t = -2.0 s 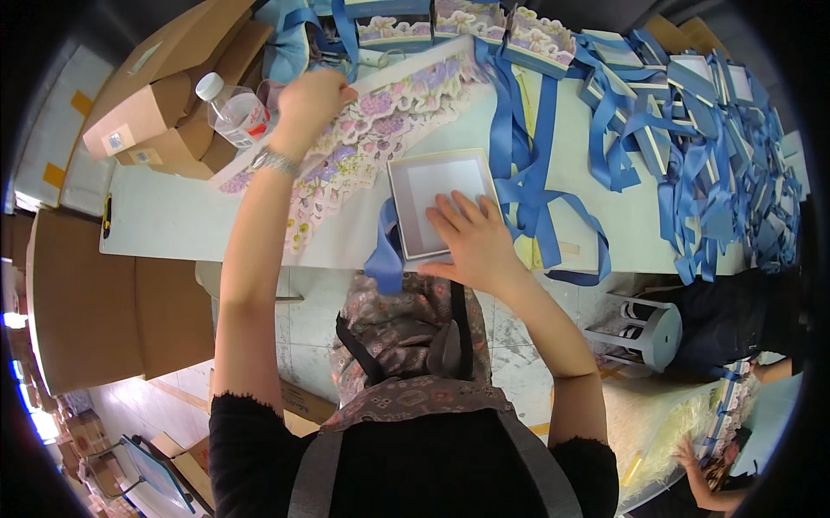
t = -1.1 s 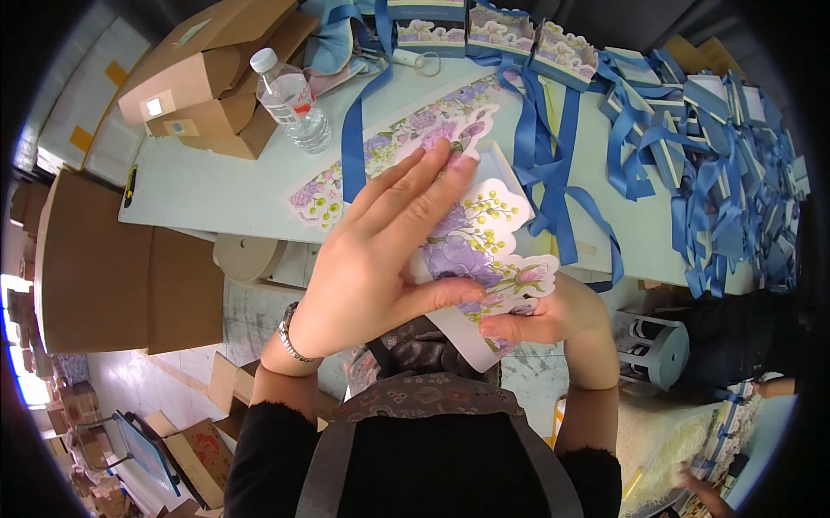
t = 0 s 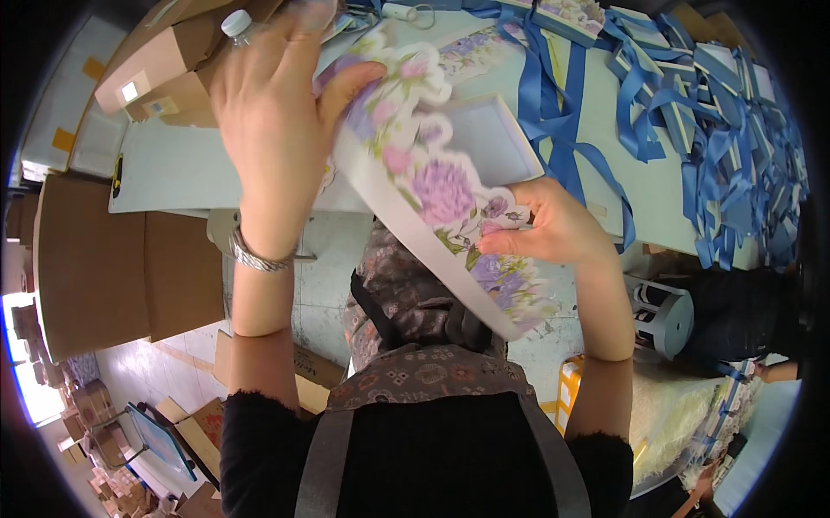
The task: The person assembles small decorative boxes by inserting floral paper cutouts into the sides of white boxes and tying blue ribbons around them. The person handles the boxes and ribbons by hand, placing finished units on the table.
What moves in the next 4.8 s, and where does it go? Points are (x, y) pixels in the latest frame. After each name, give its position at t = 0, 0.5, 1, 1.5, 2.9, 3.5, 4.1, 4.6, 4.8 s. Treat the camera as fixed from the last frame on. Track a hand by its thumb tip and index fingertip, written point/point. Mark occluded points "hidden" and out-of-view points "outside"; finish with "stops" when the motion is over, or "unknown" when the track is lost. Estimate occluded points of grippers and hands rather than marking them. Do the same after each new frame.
white box with blue ribbons: (490, 142) (490, 142) (490, 142) (490, 142) (490, 142) (490, 142) (468, 162) (469, 191) (477, 182)
floral paper cutout strip: (434, 188) (458, 187) (461, 126) (457, 155) (470, 246) (491, 173) (519, 158) (522, 178) (538, 164)
left hand: (375, 71)/(330, 46) (417, 129)/(377, 138) (467, 166)/(439, 84) (423, 107)/(379, 126) (418, 92)/(396, 81) (402, 123)/(395, 114) (431, 137)/(422, 134) (442, 136)/(436, 142) (450, 135)/(443, 144)
right hand: (486, 251)/(471, 210) (463, 207)/(464, 190) (475, 192)/(469, 176) (472, 167)/(462, 157) (606, 215)/(604, 219) (621, 90)/(633, 57) (518, 122)/(510, 127) (528, 208)/(547, 230) (518, 125)/(537, 120)

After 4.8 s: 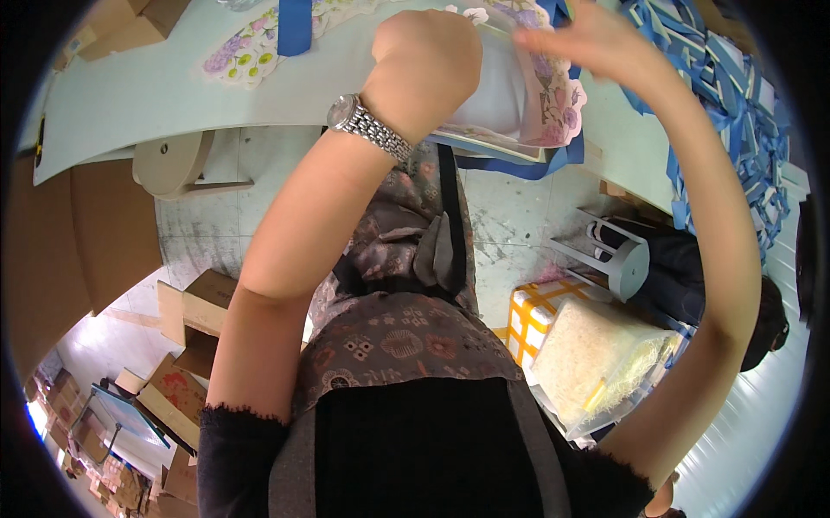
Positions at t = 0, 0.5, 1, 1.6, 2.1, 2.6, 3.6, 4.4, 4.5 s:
white box with blue ribbons: (495, 97) (508, 101) (500, 96) (506, 127) (507, 128) (482, 129) (490, 108) (461, 87) (464, 85)
floral paper cutout strip: (551, 91) (568, 98) (551, 115) (554, 151) (552, 149) (542, 148) (537, 129) (455, 42) (456, 36)
left hand: (445, 38)/(432, 47) (452, 40)/(442, 39) (450, 55)/(443, 59) (446, 76)/(446, 77) (444, 75)/(449, 49) (450, 67)/(450, 51) (460, 62)/(460, 21) (415, 52)/(418, 6) (408, 50)/(411, 2)
right hand: (535, 42)/(554, 44) (561, 50)/(571, 40) (504, 19)/(488, 4) (526, 32)/(522, 32) (519, 39)/(493, 32) (505, 46)/(504, 40) (559, 116)/(559, 74) (562, 168)/(595, 94) (550, 179)/(607, 93)

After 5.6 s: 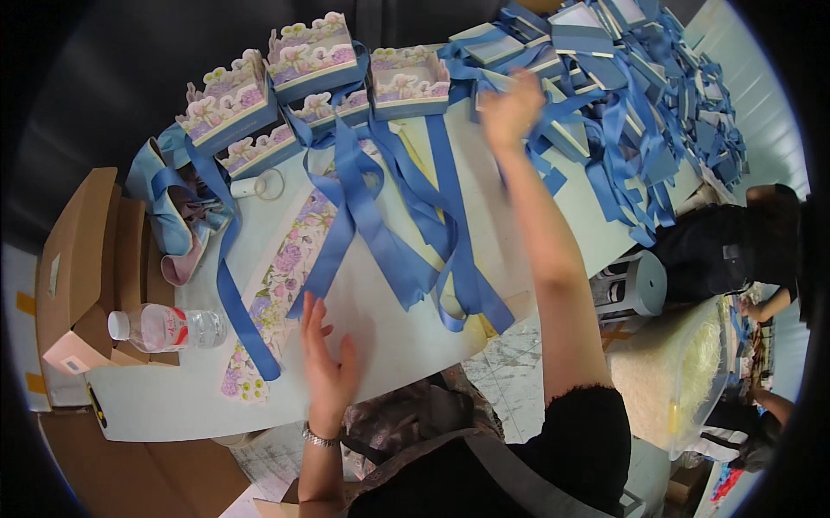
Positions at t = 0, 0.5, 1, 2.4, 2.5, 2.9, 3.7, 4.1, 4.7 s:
white box with blue ribbons: (503, 97) (408, 363) (344, 412) (394, 415) stops
floral paper cutout strip: hidden hidden (272, 315) (276, 333) (275, 363) (364, 450) (349, 408) (335, 397) (335, 371)
left hand: (344, 339)/(320, 303) (375, 395)/(328, 332) (277, 407)/(258, 372) (314, 465)/(294, 441) (274, 469)/(230, 450) outside/(322, 449) (383, 459)/(339, 432) (255, 365)/(224, 372) (324, 396)/(301, 405)
right hand: (489, 93)/(511, 73) (464, 398)/(460, 391) (417, 422)/(384, 357) (289, 380)/(270, 351) (301, 417)/(285, 387) (393, 480)/(359, 460) (399, 452)/(381, 438) (377, 434)/(359, 412) (369, 404)/(361, 390)

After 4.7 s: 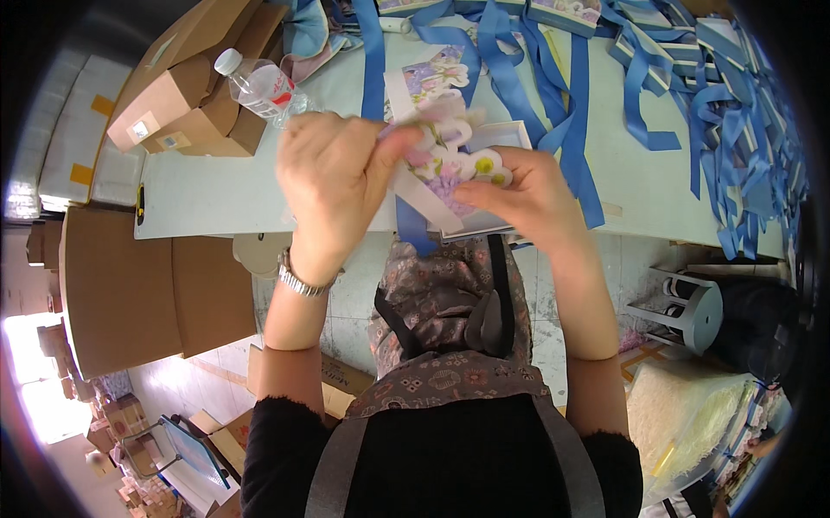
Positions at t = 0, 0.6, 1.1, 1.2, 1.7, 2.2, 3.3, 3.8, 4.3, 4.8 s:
white box with blue ribbons: (499, 145) (499, 145) (499, 145) (499, 145) (499, 145) (499, 145) (469, 187) (475, 188) (489, 185) (492, 192)
floral paper cutout strip: (434, 149) (455, 115) (457, 145) (472, 155) (529, 212) (507, 222) (528, 198) (535, 176) (547, 167) (546, 176)
left hand: (423, 142)/(392, 146) (456, 231)/(478, 186) (463, 250)/(489, 236) (480, 281)/(512, 264) (482, 155)/(437, 101) (304, 188)/(258, 181) (432, 177)/(417, 164) (447, 174)/(436, 182) (450, 171)/(442, 175) (451, 173)/(436, 163)
right hand: (457, 186)/(451, 179) (498, 132)/(475, 133) (504, 207)/(486, 195) (512, 198)/(492, 185) (670, 275)/(639, 242) (668, 264)/(643, 244) (502, 167)/(511, 103) (545, 156)/(531, 89) (529, 108)/(519, 59) (540, 127)/(525, 114)

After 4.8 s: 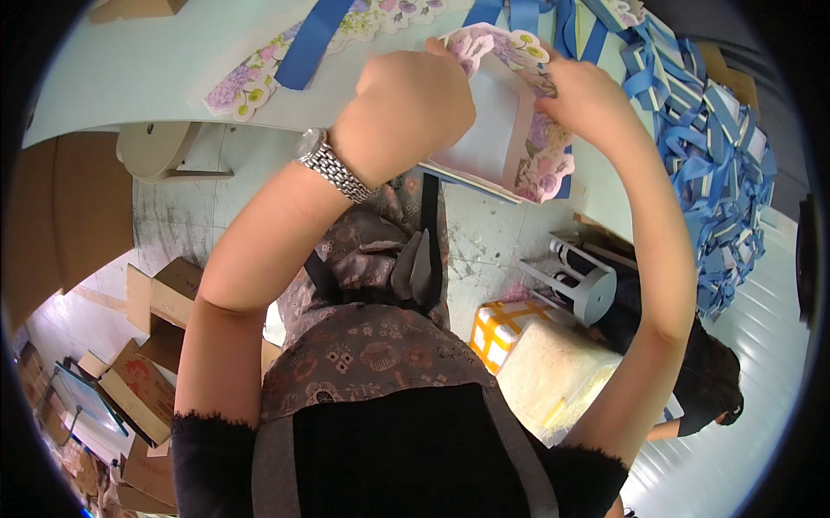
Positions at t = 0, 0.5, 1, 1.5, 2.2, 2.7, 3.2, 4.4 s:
white box with blue ribbons: (486, 129) (493, 150) (497, 158) (494, 146) (500, 143) (508, 137) (505, 16) outside
floral paper cutout strip: (545, 136) (549, 160) (549, 165) (553, 162) (554, 176) (557, 180) outside outside
left hand: (443, 90)/(423, 71) (451, 98)/(436, 92) (446, 110)/(437, 108) (462, 100)/(442, 101) (458, 100)/(449, 72) (456, 100)/(459, 50) outside (406, 45)/(430, 14)
right hand: (557, 87)/(546, 65) (522, 51)/(494, 42) (522, 53)/(494, 41) (527, 63)/(515, 55) (512, 83)/(521, 80) (529, 101)/(531, 101) (628, 120)/(590, 68) (670, 4)/(653, 11)

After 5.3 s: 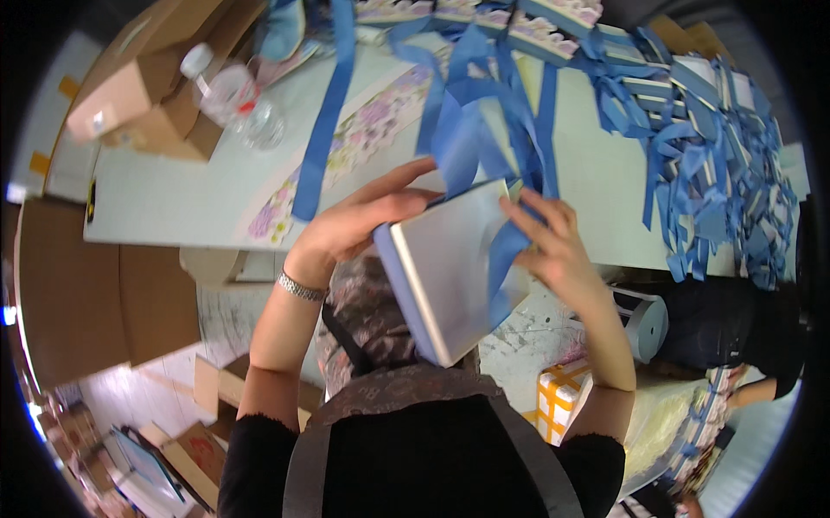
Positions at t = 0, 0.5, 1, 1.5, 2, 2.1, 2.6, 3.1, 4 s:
white box with blue ribbons: (451, 272) (424, 195) (459, 196) (472, 203) stops
floral paper cutout strip: (353, 140) (353, 140) (380, 120) (352, 143) (385, 199) (391, 210) (372, 216) (386, 216) (395, 184)
left hand: (417, 197)/(431, 170) (382, 221)/(379, 220) (374, 123)/(345, 100) (321, 129)/(296, 138) (381, 278)/(343, 151) (379, 277)/(359, 170) (320, 192)/(293, 206) (403, 277)/(393, 188) (395, 252)/(388, 208)
right hand: (526, 261)/(526, 260) (609, 208)/(599, 201) (419, 259)/(429, 242) (410, 229)/(439, 189) (390, 302)/(373, 266) (398, 299)/(380, 268) (403, 286)/(403, 244) (403, 277)/(403, 227) (402, 250)/(387, 225)

